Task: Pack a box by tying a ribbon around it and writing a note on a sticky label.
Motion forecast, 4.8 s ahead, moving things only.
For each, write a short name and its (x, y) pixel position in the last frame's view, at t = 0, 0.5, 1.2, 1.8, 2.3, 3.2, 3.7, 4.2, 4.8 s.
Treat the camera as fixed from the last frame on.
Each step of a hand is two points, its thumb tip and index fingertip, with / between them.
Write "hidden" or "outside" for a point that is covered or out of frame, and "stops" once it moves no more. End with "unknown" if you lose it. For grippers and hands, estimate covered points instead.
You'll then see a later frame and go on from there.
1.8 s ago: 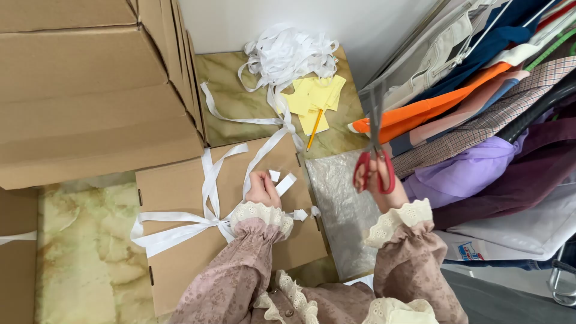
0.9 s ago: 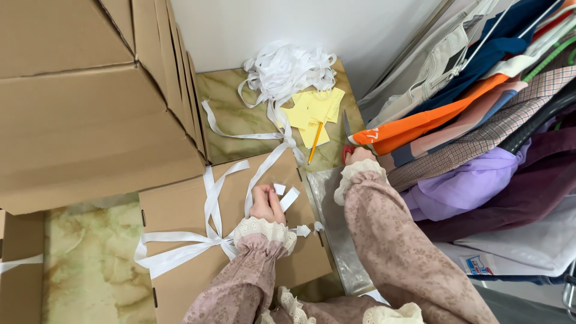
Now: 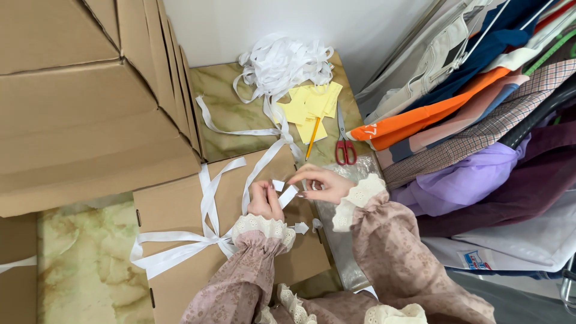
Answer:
roll of white tape: (288, 196) (291, 207) (315, 128) (320, 114) stops
small piece of white tape: (278, 185) (276, 186) (255, 175) (248, 180) (268, 197) (325, 216) (337, 215) (329, 220) (315, 224)
left hand: (270, 189)/(270, 190) (268, 188)/(270, 190) (245, 171)/(251, 177) (241, 176)/(246, 184) (258, 193)/(262, 203) (290, 212)/(288, 211) (324, 228)/(311, 227) (311, 226)/(310, 226) (305, 228)/(302, 229)
right hand: (302, 194)/(290, 181) (298, 208)/(295, 204) (315, 136)/(321, 133) (315, 130)/(319, 123) (278, 194)/(272, 186) (331, 216)/(332, 219) (344, 215)/(343, 215) (334, 218)/(334, 218) (319, 223)/(319, 222)

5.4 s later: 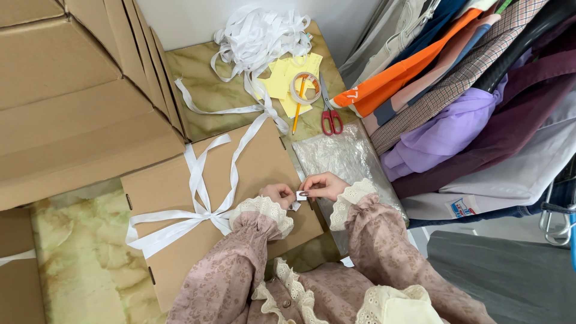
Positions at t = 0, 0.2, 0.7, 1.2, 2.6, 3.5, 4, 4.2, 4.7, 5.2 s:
small piece of white tape: (301, 195) (300, 196) (300, 196) (301, 194) (301, 192) (301, 191) (300, 187) (304, 183) (298, 196) (297, 193)
left hand: (294, 198)/(294, 199) (294, 198)/(293, 198) (285, 208)/(278, 196) (290, 202)/(283, 201) (294, 200)/(294, 195) (290, 199)/(291, 196) stops
right hand: (305, 195)/(305, 194) (304, 196)/(304, 195) (306, 195)/(305, 196) (306, 193)/(305, 194) (306, 191)/(304, 191) (305, 190)/(303, 191) (305, 185)/(303, 186) (310, 183)/(310, 184) (302, 195)/(301, 193) (300, 197)/(300, 194)

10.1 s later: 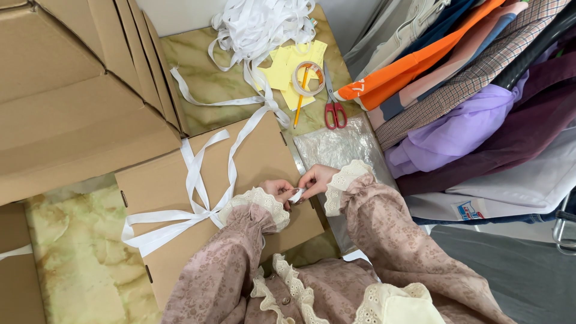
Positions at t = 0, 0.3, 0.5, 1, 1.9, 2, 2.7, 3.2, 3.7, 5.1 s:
left hand: (294, 192)/(295, 195) (294, 192)/(295, 195) (295, 193)/(294, 193) (295, 193)/(295, 194) (290, 188)/(290, 187) (290, 187)/(288, 186) (291, 210)/(293, 190) (297, 213)/(292, 190) (294, 213)/(290, 191) (176, 246)/(180, 235)
right hand: (302, 202)/(301, 196) (300, 202)/(300, 197) (300, 201)/(301, 198) (303, 197)/(296, 187) (303, 210)/(295, 192) (302, 208)/(295, 192) (303, 206)/(295, 191) (299, 205)/(294, 188) (297, 206)/(294, 188) (289, 209)/(287, 188)

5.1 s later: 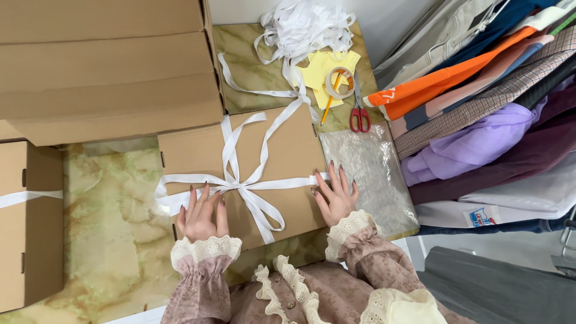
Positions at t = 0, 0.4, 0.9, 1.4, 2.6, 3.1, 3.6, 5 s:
yellow pencil: (330, 99) (330, 99) (330, 99) (330, 99) (330, 99) (330, 99) (334, 92) (345, 130)
yellow sticky note: hidden hidden hidden hidden (300, 163) (280, 158) (288, 150) (301, 145)
left hand: (219, 203)/(221, 195) (245, 178)/(244, 173) (265, 149)/(251, 128) (264, 144)/(251, 122) (298, 154)/(297, 136) (268, 148)/(266, 147) (278, 150)/(267, 133) (287, 158)/(281, 144)
right hand: (317, 193)/(317, 174) (319, 186)/(316, 169) (329, 105)/(330, 103) (316, 77)/(316, 86) (313, 138)/(312, 139) (333, 97)/(336, 98) (328, 100)/(332, 104) (335, 121)/(329, 128)

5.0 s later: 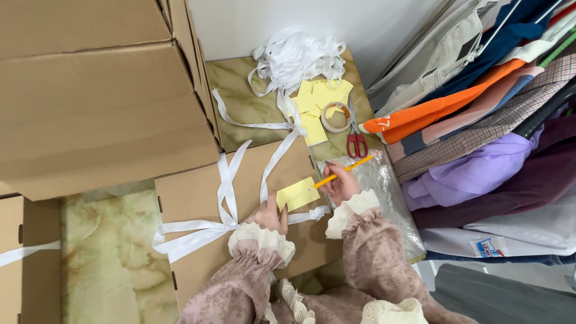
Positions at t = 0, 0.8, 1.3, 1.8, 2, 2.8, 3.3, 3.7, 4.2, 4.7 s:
yellow pencil: (342, 172) (313, 178) (316, 193) (309, 190) stops
yellow sticky note: (297, 194) (288, 202) stops
left hand: (284, 209)/(277, 194) (284, 231)/(278, 206) stops
right hand: (331, 164)/(326, 172) (284, 173)/(281, 188) (274, 183)/(276, 191) (274, 186)/(282, 196) (273, 186)/(282, 196) (272, 188)/(282, 197) (274, 187)/(284, 198) stops

